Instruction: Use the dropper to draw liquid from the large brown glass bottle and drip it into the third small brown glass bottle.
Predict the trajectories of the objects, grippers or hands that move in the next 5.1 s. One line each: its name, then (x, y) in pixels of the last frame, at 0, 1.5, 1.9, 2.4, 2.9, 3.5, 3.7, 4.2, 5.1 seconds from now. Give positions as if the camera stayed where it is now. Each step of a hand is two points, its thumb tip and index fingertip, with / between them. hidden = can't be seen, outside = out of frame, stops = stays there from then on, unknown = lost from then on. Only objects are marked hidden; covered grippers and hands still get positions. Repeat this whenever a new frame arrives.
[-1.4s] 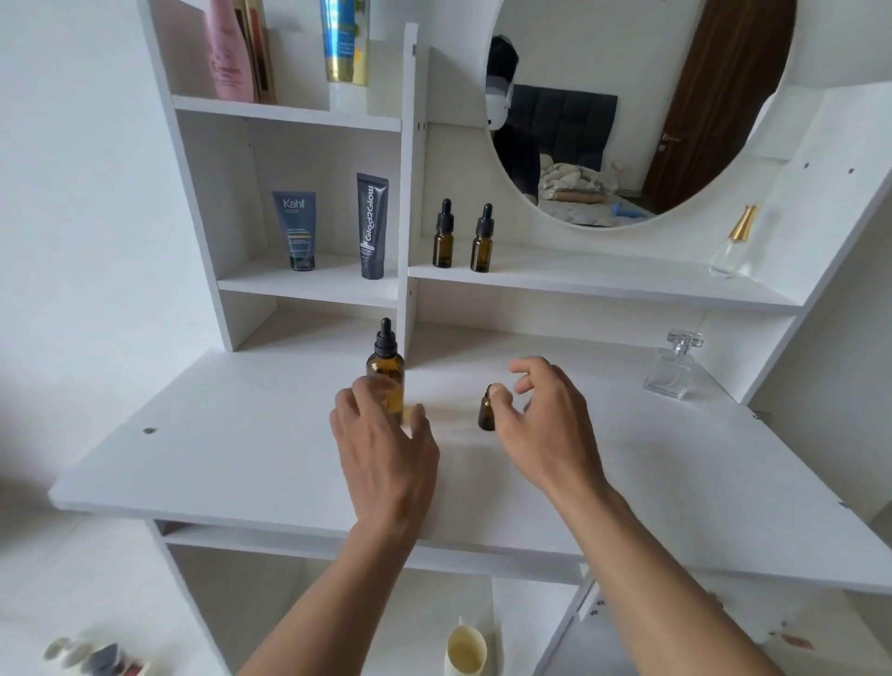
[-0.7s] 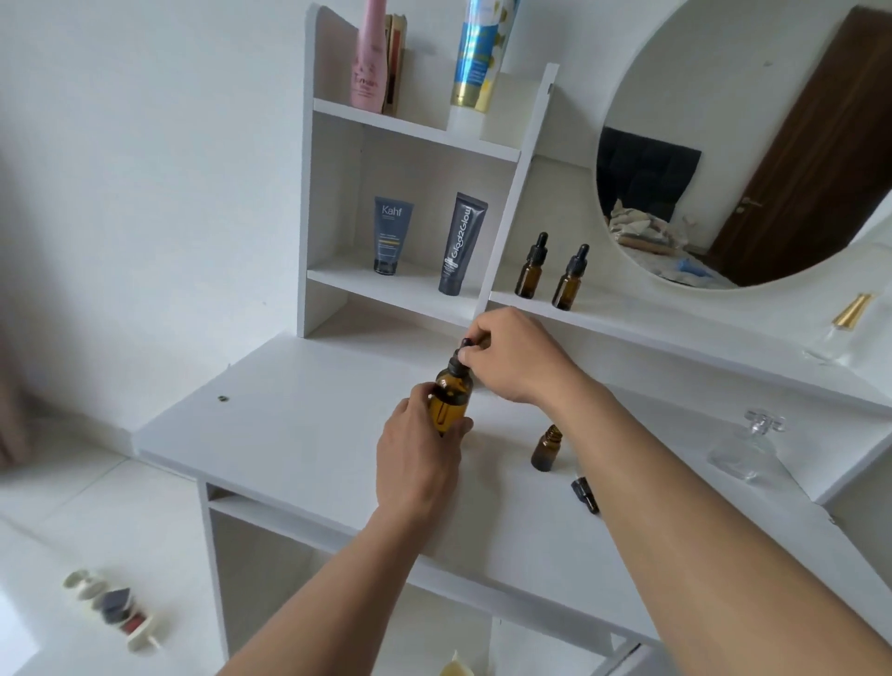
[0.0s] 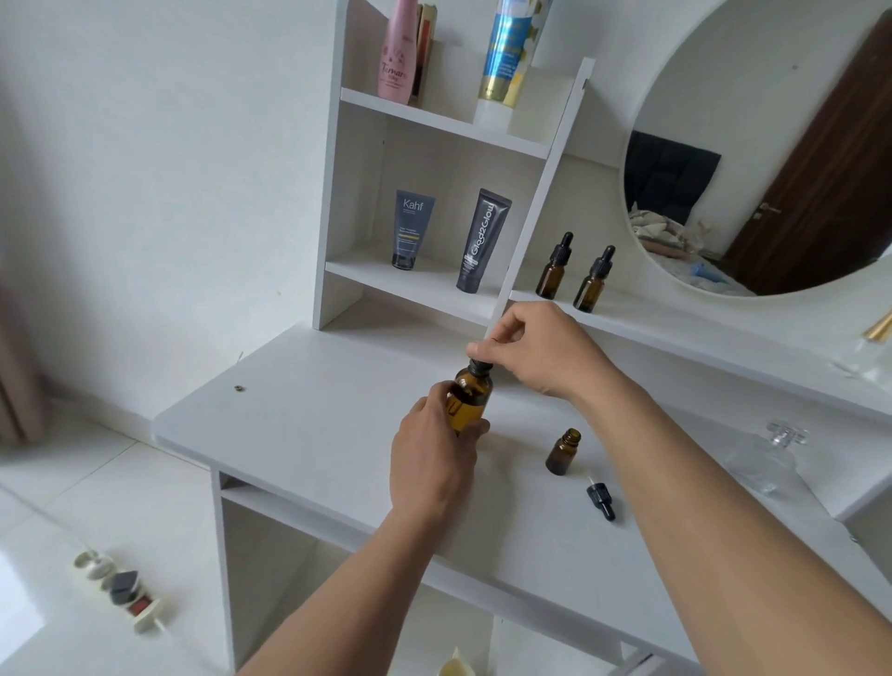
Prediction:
large black-capped glass dropper: (481, 364) (577, 302) (633, 374) (609, 391) (610, 383) (577, 287) (549, 293) (491, 354) (496, 345)
right hand: (469, 345)/(489, 345) (599, 271)/(593, 282) (655, 347)/(653, 356) (627, 368)/(625, 377) (630, 359)/(626, 366) (605, 251)/(602, 261) (570, 260)/(564, 270) (498, 331)/(496, 338) (511, 324)/(507, 333)

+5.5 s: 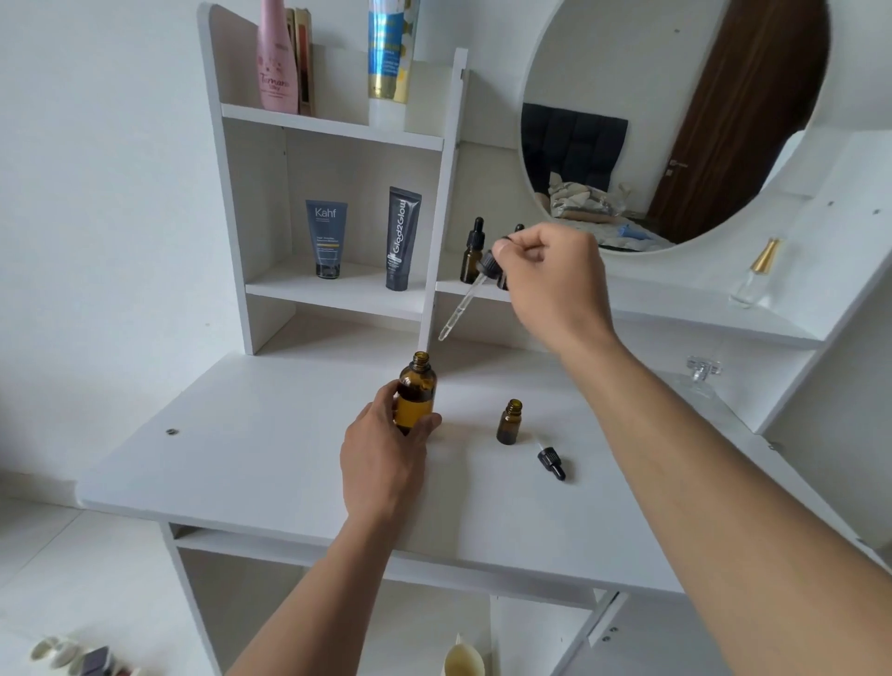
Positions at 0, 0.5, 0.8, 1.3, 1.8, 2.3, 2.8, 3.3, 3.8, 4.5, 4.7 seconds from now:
large black-capped glass dropper: (486, 270) (564, 324) (551, 337) (535, 354) (539, 346) (540, 299) (460, 278) (422, 338) (419, 356) (437, 303) (462, 277)
right hand: (505, 237)/(499, 252) (581, 295)/(579, 307) (567, 309)/(564, 319) (553, 330)/(547, 340) (556, 321)/(550, 329) (557, 267)/(554, 278) (476, 245)/(474, 258) (430, 314)/(431, 324) (426, 331)/(427, 346) (454, 272)/(451, 282) (481, 245)/(474, 255)

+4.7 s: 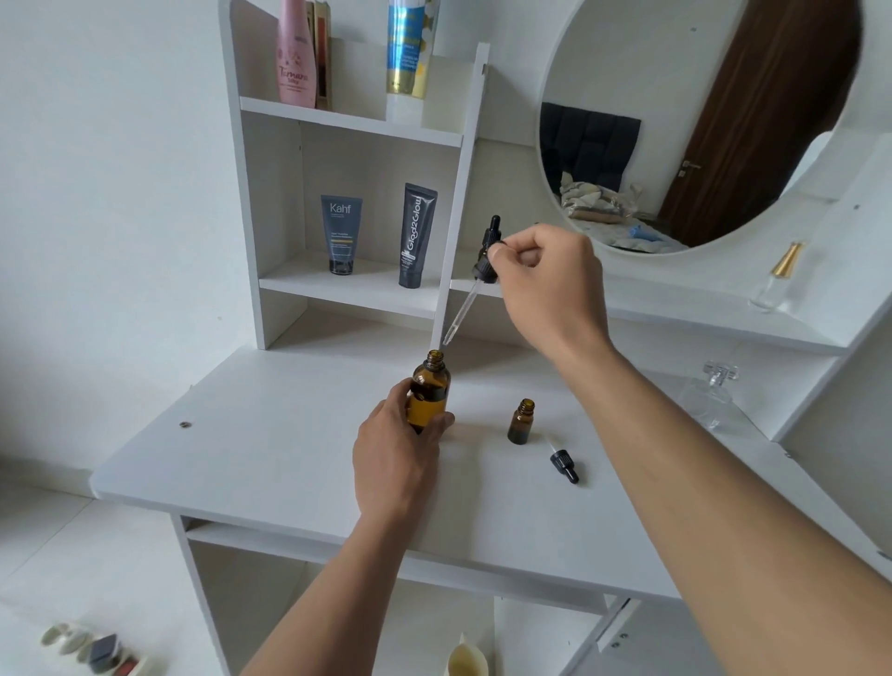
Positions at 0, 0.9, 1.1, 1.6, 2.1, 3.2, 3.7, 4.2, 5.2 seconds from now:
large black-capped glass dropper: (482, 276) (557, 346) (549, 358) (545, 363) (556, 343) (471, 284) (439, 343) (437, 354) (434, 351)
left hand: (447, 412)/(424, 379) (448, 411)/(424, 380) (448, 412)/(424, 380) (446, 412)/(423, 382) (447, 410)/(422, 381) (448, 410)/(423, 380) (447, 412)/(424, 382) (449, 411)/(427, 383) (441, 430)/(422, 396)
right hand: (502, 244)/(495, 254) (576, 319)/(571, 323) (564, 334)/(562, 345) (560, 339)/(559, 351) (573, 317)/(570, 325) (488, 251)/(483, 262) (443, 321)/(445, 330) (439, 344)/(435, 346) (530, 386)/(509, 368)

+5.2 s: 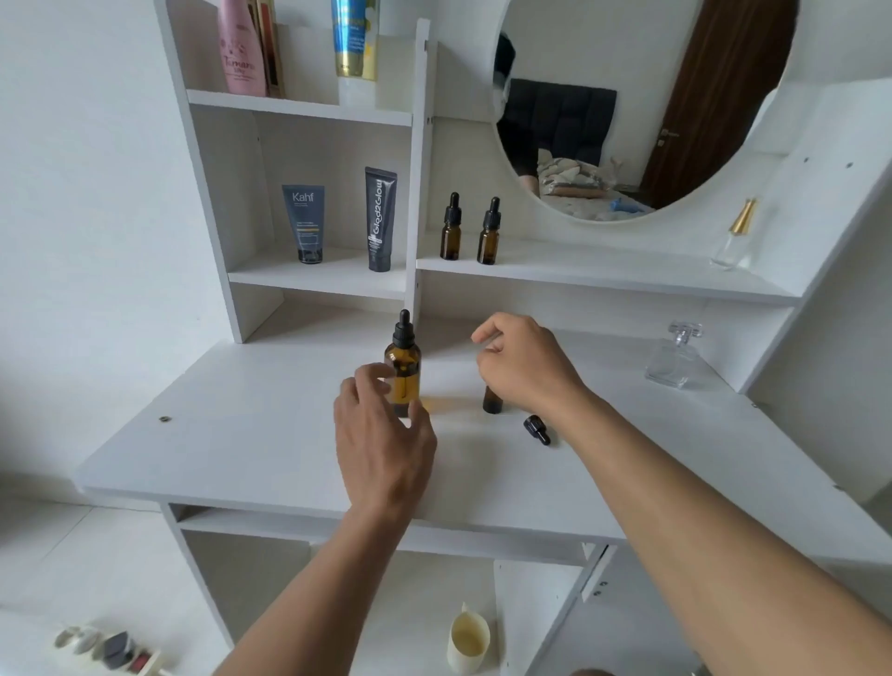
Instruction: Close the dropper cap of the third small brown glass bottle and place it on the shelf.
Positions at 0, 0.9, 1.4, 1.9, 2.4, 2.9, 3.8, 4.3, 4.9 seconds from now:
small brown glass bottle: (492, 399) (496, 390) (495, 391) (493, 393) (493, 392) (493, 394) (491, 394) (525, 318) (528, 251)
small black dropper cap: (537, 428) (547, 360) (511, 354) (500, 368) (501, 367) (500, 368) (498, 371) (538, 287) (535, 220)
left hand: (413, 403)/(391, 373) (498, 401)/(492, 392) (497, 399)/(494, 397) (493, 395)/(493, 384) (494, 396)/(494, 389) (495, 397)/(495, 390) (496, 398)/(494, 396) (513, 409)/(503, 381) (514, 410)/(507, 379)
right hand: (494, 354)/(475, 339) (536, 366)/(549, 357) (505, 364)/(503, 352) (484, 371)/(514, 371) (488, 375)/(506, 372) (488, 374)/(506, 372) (497, 378)/(500, 376) (529, 299)/(536, 307) (529, 232)/(541, 254)

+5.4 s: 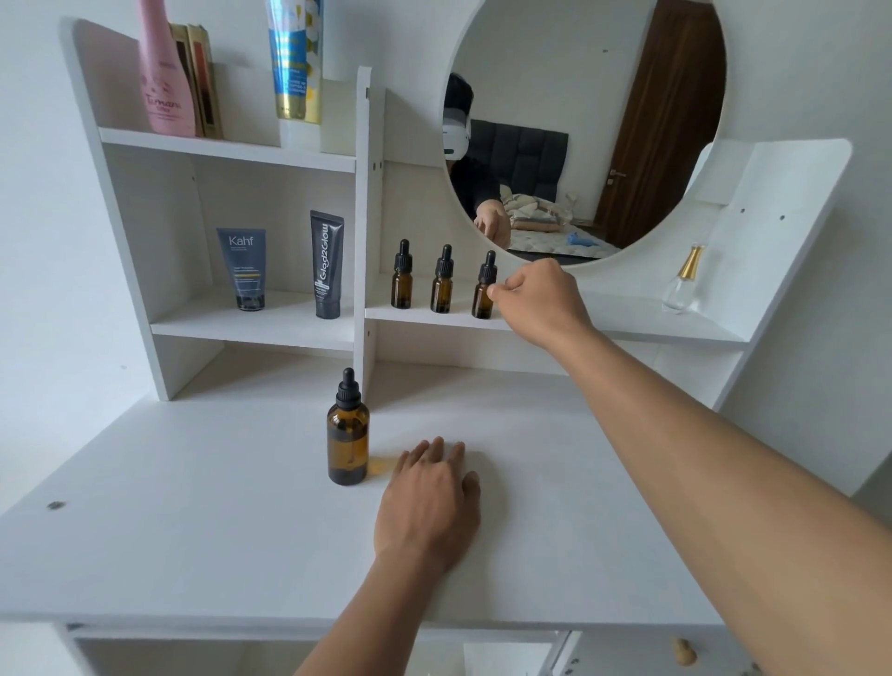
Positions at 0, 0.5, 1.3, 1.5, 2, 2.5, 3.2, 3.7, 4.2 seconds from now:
left hand: (468, 467)/(463, 449) (381, 453)/(335, 443) (364, 451)/(346, 444) (365, 452)/(348, 446) (363, 455)/(349, 450) (362, 453)/(348, 447) (363, 453)/(348, 447) (361, 452)/(348, 447) (364, 476)/(341, 449)
right hand: (496, 288)/(514, 316) (388, 350)/(392, 333) (334, 393)/(360, 392) (333, 389)/(359, 393) (338, 388)/(360, 392) (350, 387)/(358, 395) (342, 389)/(365, 401) (341, 390)/(367, 399) (332, 410)/(356, 389)

